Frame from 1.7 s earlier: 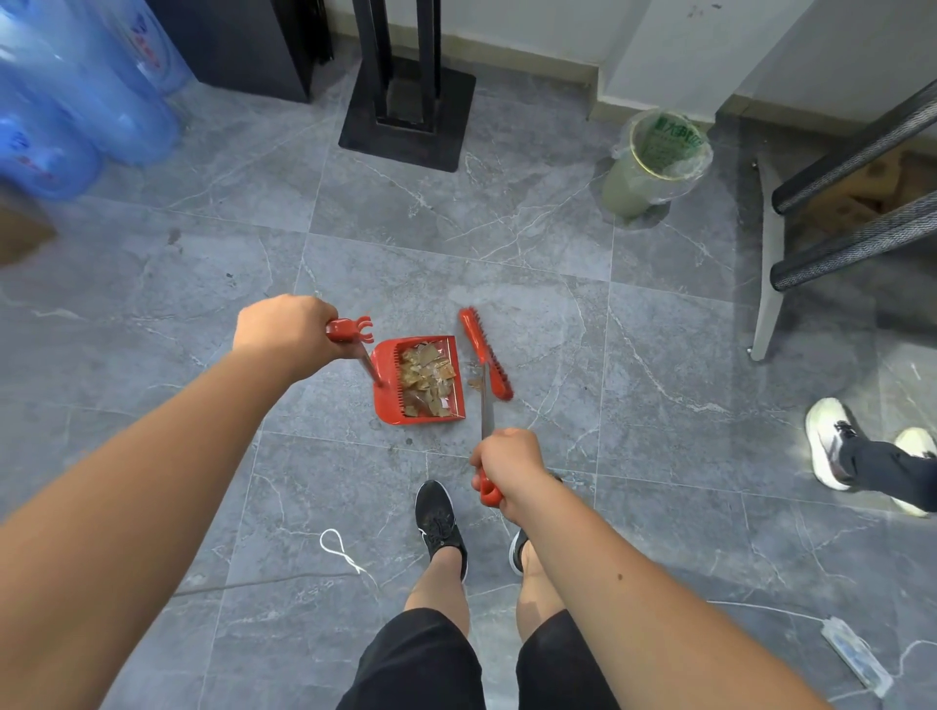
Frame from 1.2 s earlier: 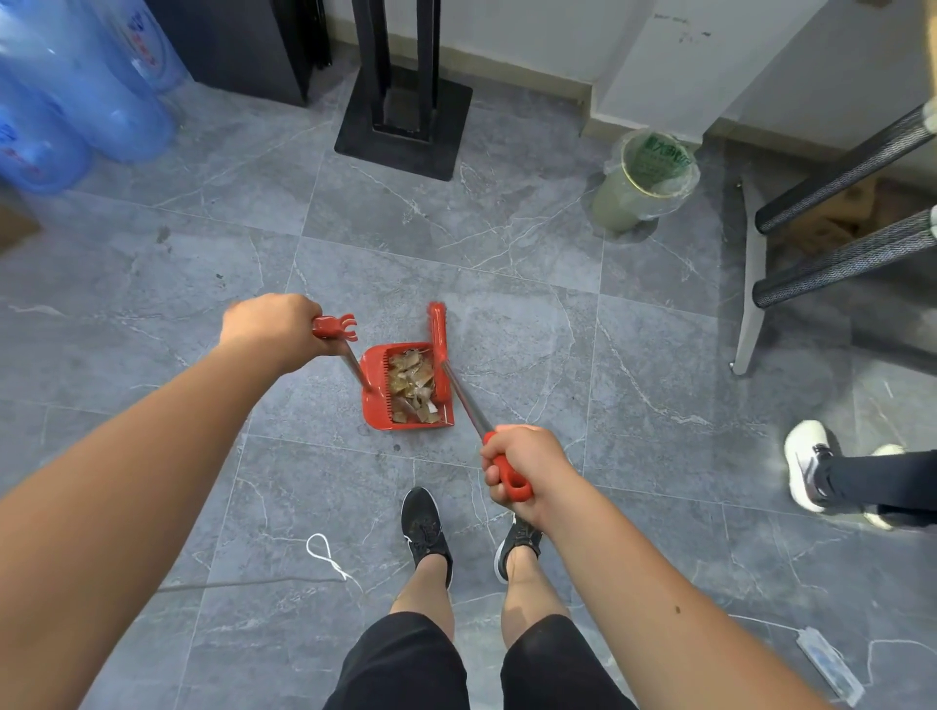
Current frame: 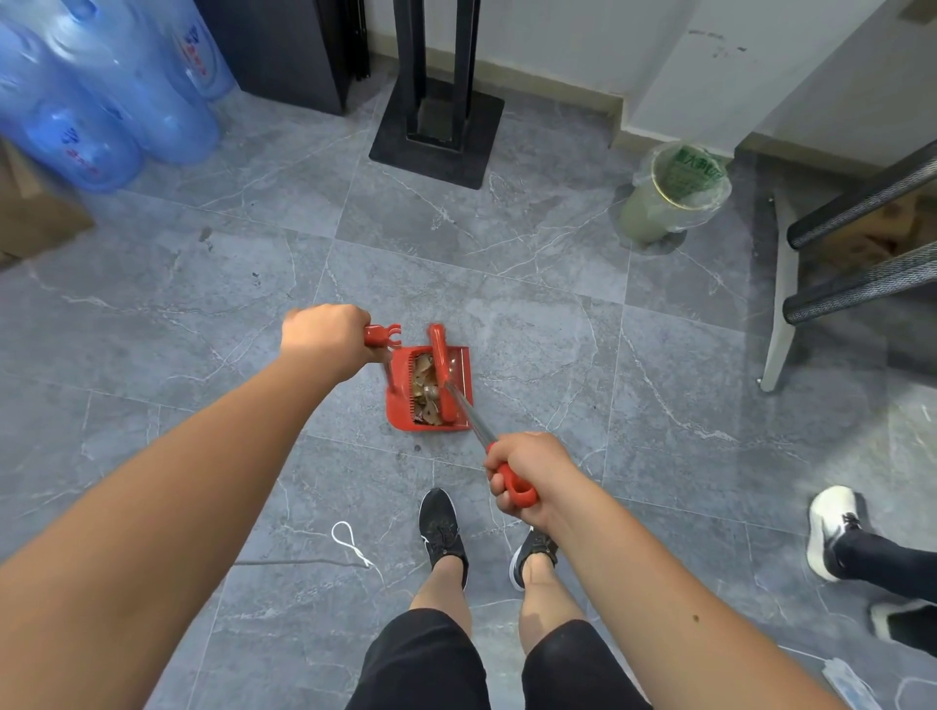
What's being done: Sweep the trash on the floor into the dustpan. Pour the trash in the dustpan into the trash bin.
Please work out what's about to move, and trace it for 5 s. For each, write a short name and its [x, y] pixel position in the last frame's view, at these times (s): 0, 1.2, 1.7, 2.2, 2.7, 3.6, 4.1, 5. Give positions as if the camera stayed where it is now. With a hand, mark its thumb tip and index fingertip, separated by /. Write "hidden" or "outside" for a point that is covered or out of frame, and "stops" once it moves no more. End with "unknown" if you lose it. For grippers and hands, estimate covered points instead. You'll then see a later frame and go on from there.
red long-handled dustpan: [416, 386] [426, 397] [465, 340] [527, 324] [599, 312] [638, 246] [698, 115] outside
red broom with metal handle: [460, 401] [538, 393] [579, 377] [649, 359] [717, 346] [740, 275] [795, 158] outside
pile of cardboard and paper scraps: [426, 388] [443, 396] [478, 334] [532, 317] [584, 308] [611, 262] [664, 160] [808, 36]
left hand: [394, 349]/[354, 347] [356, 330]/[308, 334] [392, 262]/[333, 263] [457, 217]/[392, 219] [523, 217]/[456, 221] [580, 162]/[520, 159] [667, 24]/[608, 13] outside
right hand: [489, 474]/[494, 454] [549, 461]/[561, 444] [603, 444]/[609, 428] [670, 426]/[674, 409] [727, 404]/[734, 387] [757, 328]/[763, 312] [805, 215]/[816, 201] outside

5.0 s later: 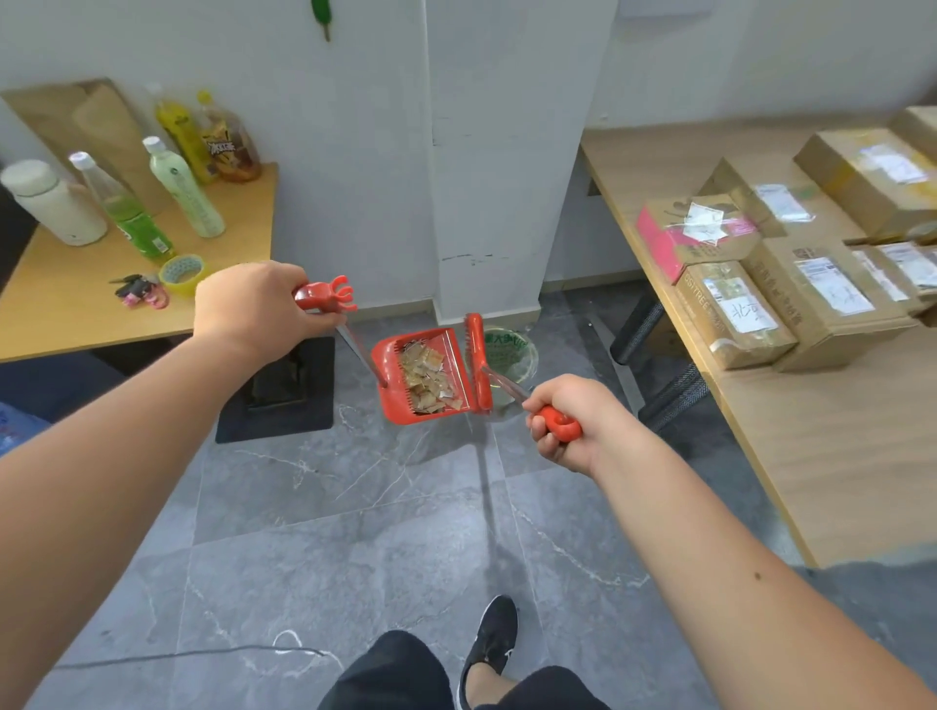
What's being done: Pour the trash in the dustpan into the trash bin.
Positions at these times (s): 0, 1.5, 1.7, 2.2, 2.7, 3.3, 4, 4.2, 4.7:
red long-handled dustpan: [410, 373] [459, 267] [457, 268] [466, 274] [472, 273] [470, 271] [483, 268] [487, 263] [491, 263]
red broom with metal handle: [495, 378] [534, 314] [525, 309] [526, 310] [532, 313] [531, 314] [540, 319] [543, 313] [545, 309]
pile of cardboard and paper scraps: [426, 376] [471, 270] [470, 273] [475, 275] [485, 280] [487, 299] [489, 306] [492, 306] [494, 372]
left hand: [346, 314]/[297, 319] [425, 269]/[394, 257] [425, 272]/[399, 268] [431, 299]/[418, 287] [428, 305]/[421, 299] [422, 304]/[415, 302] [431, 301]/[426, 298] [434, 292]/[431, 292] [440, 289]/[435, 288]
right hand: [530, 416]/[535, 404] [534, 377]/[547, 360] [528, 375]/[542, 354] [530, 378]/[533, 362] [534, 379]/[540, 367] [533, 383]/[539, 364] [544, 384]/[547, 367] [548, 382]/[561, 367] [549, 381]/[565, 367]

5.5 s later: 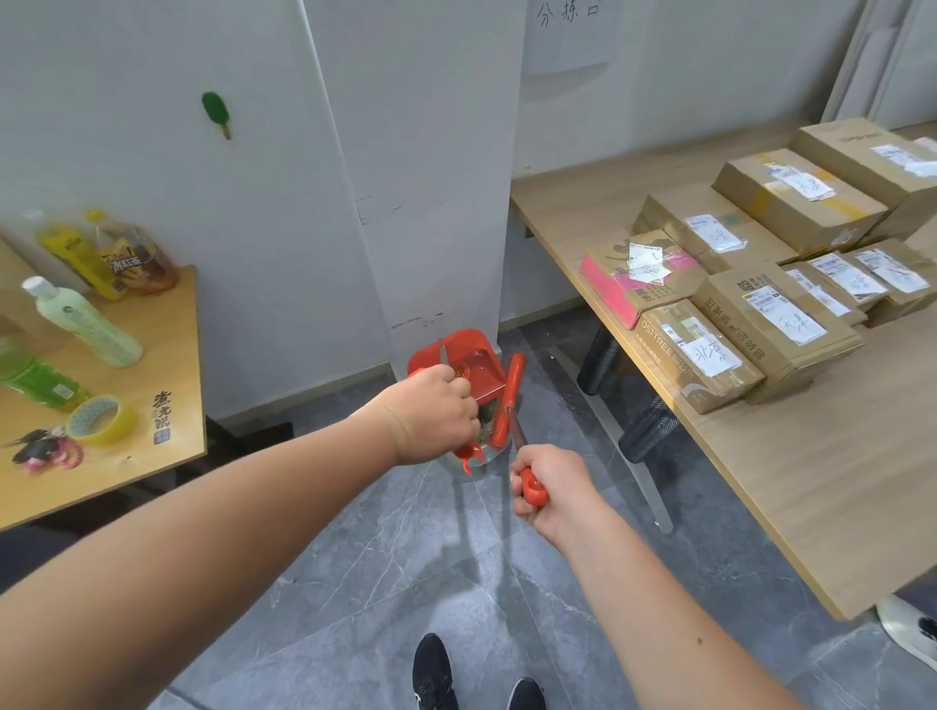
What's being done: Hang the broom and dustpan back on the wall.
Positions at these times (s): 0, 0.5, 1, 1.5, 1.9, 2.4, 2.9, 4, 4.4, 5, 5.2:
red long-handled dustpan: [460, 366] [453, 379] [379, 417] [261, 377] [232, 354] [269, 353] [276, 297] [252, 282] [243, 283] [255, 274] [259, 273]
red broom with metal handle: [514, 425] [519, 393] [449, 370] [305, 321] [255, 287] [261, 262] [253, 206] [231, 203] [234, 212] [253, 213] [258, 214]
left hand: [415, 426]/[421, 432] [425, 383]/[408, 365] [351, 267]/[320, 246] [255, 263]/[227, 244] [216, 247]/[179, 242] [260, 219]/[200, 239] [242, 180]/[197, 206] [226, 184]/[211, 200] [234, 199]/[225, 213] [226, 198]/[227, 196] [232, 196]/[233, 195]
right hand: [516, 481]/[527, 465] [524, 438]/[529, 429] [427, 332]/[437, 338] [274, 258]/[281, 277] [210, 146]/[201, 222] [183, 145]/[206, 178] [177, 83]/[180, 129] [180, 99]/[191, 140] [201, 129]/[212, 164] [216, 134]/[223, 159] [222, 131]/[228, 158]

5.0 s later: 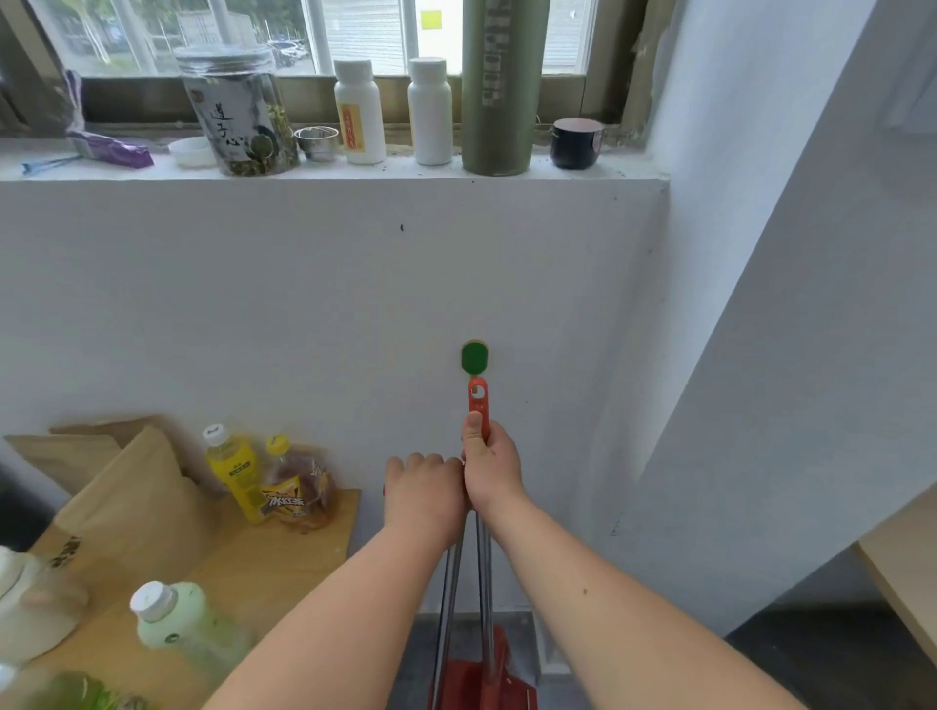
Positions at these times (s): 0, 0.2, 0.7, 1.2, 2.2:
red long-handled dustpan: [454, 670] [458, 657] [444, 628] [446, 610] [483, 655]
red broom with metal handle: [485, 556] [488, 546] [480, 540] [474, 526] [497, 550]
left hand: [445, 491]/[446, 478] [452, 481]/[452, 469] [453, 482]/[449, 473] [446, 483]/[447, 469] [455, 521]/[443, 457]
right hand: [470, 410]/[465, 443] [475, 400]/[469, 434] [471, 405]/[461, 437] [468, 409]/[461, 436] [521, 555]/[504, 541]

